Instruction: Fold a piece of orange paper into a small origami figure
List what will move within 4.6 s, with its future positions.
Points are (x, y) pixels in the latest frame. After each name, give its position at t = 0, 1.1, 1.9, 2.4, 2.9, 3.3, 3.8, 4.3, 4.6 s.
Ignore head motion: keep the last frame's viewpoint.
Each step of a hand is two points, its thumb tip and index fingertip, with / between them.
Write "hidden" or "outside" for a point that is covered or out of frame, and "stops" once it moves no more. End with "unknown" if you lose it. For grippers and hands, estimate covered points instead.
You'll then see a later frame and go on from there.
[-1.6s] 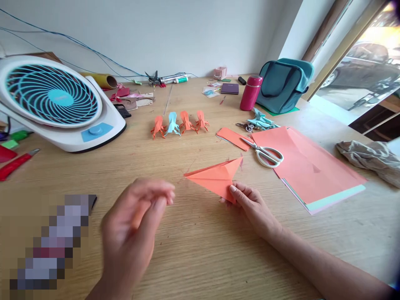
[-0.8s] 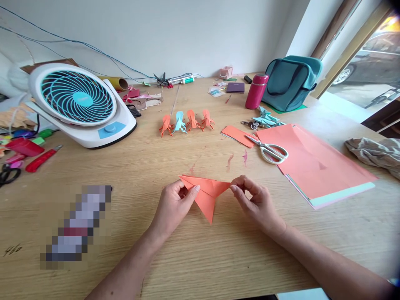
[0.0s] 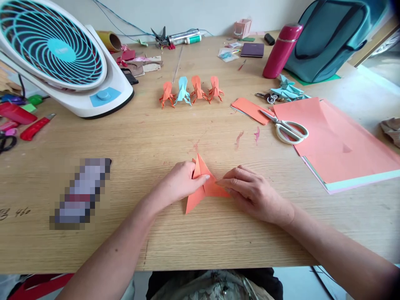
folded orange paper: (202, 185) (201, 185) (204, 191) (209, 195) (210, 194) (211, 195) (218, 197) (226, 199) (228, 198)
left hand: (208, 177)/(195, 184) (211, 172)/(191, 184) (212, 184)/(193, 197) (213, 187)/(203, 202) stops
right hand: (232, 187)/(214, 185) (226, 197)/(217, 196) (234, 191)/(227, 192) (229, 198)/(222, 191) (230, 204)/(228, 206) (231, 210)/(231, 214) (230, 217)/(227, 218) (252, 242)/(244, 240) (254, 220)/(239, 213)

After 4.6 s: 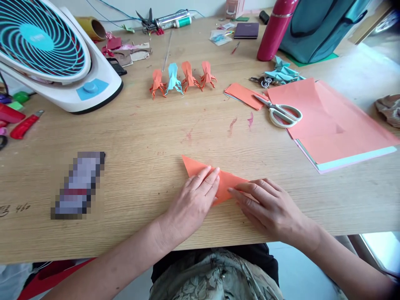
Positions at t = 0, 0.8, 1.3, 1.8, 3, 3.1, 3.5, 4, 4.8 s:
folded orange paper: (221, 182) (222, 184) (222, 187) (212, 185) (225, 166) (225, 166) (224, 170) (221, 157) (222, 161)
left hand: (215, 195)/(221, 179) (221, 193)/(222, 170) (216, 180)/(217, 182) (209, 175)/(201, 180) (223, 167)/(208, 168) (223, 167)/(209, 168) (223, 171)/(208, 173) (225, 162)/(208, 166) (217, 147)/(210, 157)
right hand: (245, 201)/(231, 195) (239, 184)/(240, 170) (241, 178)/(243, 179) (221, 176)/(231, 181) (228, 153)/(217, 154) (228, 153)/(217, 155) (231, 148)/(230, 152) (227, 161)/(217, 157) (229, 154)/(221, 151)

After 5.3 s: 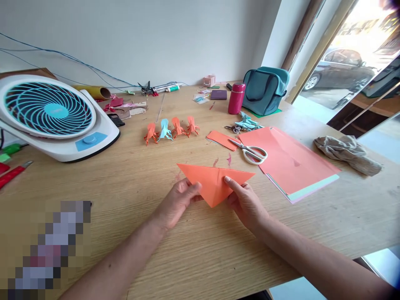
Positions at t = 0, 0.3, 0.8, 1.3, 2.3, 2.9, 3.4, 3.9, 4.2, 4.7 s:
folded orange paper: (214, 182) (205, 186) (191, 176) (209, 186) (189, 175) (176, 170) (170, 168) stops
white-handled scissors: (249, 151) (249, 151) (249, 151) (249, 151) (245, 150) (222, 174) (204, 212) stops
left hand: (203, 181)/(210, 178) (208, 187)/(205, 179) (193, 175)/(190, 167) (206, 186)/(203, 175) (192, 176)/(187, 167) (178, 167)/(174, 163) (172, 165)/(170, 163) stops
right hand: (226, 177)/(222, 176) (220, 185)/(217, 184) (211, 195)/(217, 208) (218, 186)/(222, 195) (252, 154)/(252, 151) (216, 186)/(218, 188) (200, 217)/(198, 221) (199, 218)/(199, 222) (199, 216)/(200, 222) (199, 216)/(202, 226)

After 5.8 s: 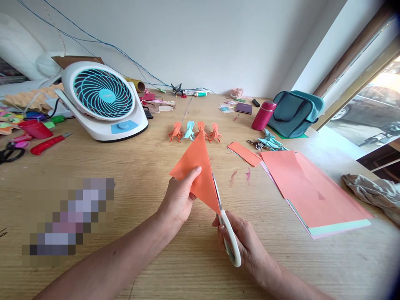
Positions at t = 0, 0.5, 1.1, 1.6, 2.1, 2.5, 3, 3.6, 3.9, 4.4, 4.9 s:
folded orange paper: (198, 170) (201, 174) (201, 175) (201, 175) (201, 175) (203, 177) (203, 176) (201, 175) (205, 180) (207, 182) (208, 182)
white-handled scissors: (224, 218) (226, 218) (225, 217) (225, 216) (225, 216) (226, 214) (232, 205) (226, 214) (229, 212) stops
left hand: (204, 167)/(198, 164) (207, 170)/(199, 166) (207, 171)/(201, 167) (207, 170)/(201, 167) (208, 171)/(201, 168) (210, 172)/(204, 169) (208, 170)/(202, 168) (206, 170)/(201, 166) (209, 174)/(205, 171) (212, 174)/(208, 172) (214, 175)/(209, 172)
right hand: (218, 222)/(216, 233) (219, 221)/(218, 233) (214, 226)/(217, 232) (216, 224)/(218, 232) (215, 223)/(220, 234) (217, 221)/(224, 234) (224, 209)/(224, 221) (220, 217)/(224, 232) (222, 215)/(227, 233) (223, 213)/(226, 229) (224, 211)/(228, 229)

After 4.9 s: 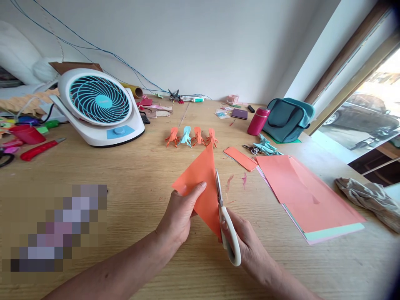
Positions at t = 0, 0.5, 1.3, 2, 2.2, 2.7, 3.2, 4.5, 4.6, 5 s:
folded orange paper: (203, 188) (205, 191) (206, 194) (207, 195) (208, 197) (210, 199) (209, 199) (210, 202) stops
left hand: (209, 181)/(204, 177) (211, 183)/(207, 181) (213, 187)/(211, 187) (213, 187)/(211, 187) (215, 189)/(213, 188) (216, 190)/(216, 187) (217, 190)/(214, 190) (219, 192)/(217, 186) stops
right hand: (219, 218)/(224, 236) (217, 221)/(226, 236) (217, 223)/(224, 235) (216, 223)/(224, 234) (217, 223)/(225, 234) (219, 221)/(222, 230) (218, 219)/(219, 227) (221, 217)/(224, 231) stops

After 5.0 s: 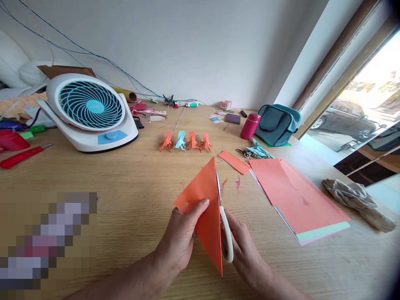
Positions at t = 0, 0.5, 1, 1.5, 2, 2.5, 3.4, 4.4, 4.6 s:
folded orange paper: (204, 208) (203, 207) (204, 208) (208, 216) (209, 217) (211, 220) (212, 221) (202, 195) (202, 196)
white-handled scissors: (223, 214) (223, 215) (223, 215) (225, 211) (226, 211) (227, 210) (228, 207) (270, 187) (270, 187)
left hand: (212, 198)/(212, 192) (209, 196)/(210, 194) (210, 198)/(211, 198) (215, 205)/(210, 195) (214, 205)/(214, 201) (217, 207)/(214, 200) (217, 209)/(216, 203) (206, 193)/(206, 189) (206, 194)/(205, 192)
right hand: (215, 222)/(217, 236) (217, 221)/(216, 235) (216, 220)/(219, 235) (218, 217)/(219, 231) (218, 218)/(219, 231) (219, 216)/(220, 229) (221, 215)/(224, 228) (268, 192)/(275, 195) (266, 190)/(269, 189)

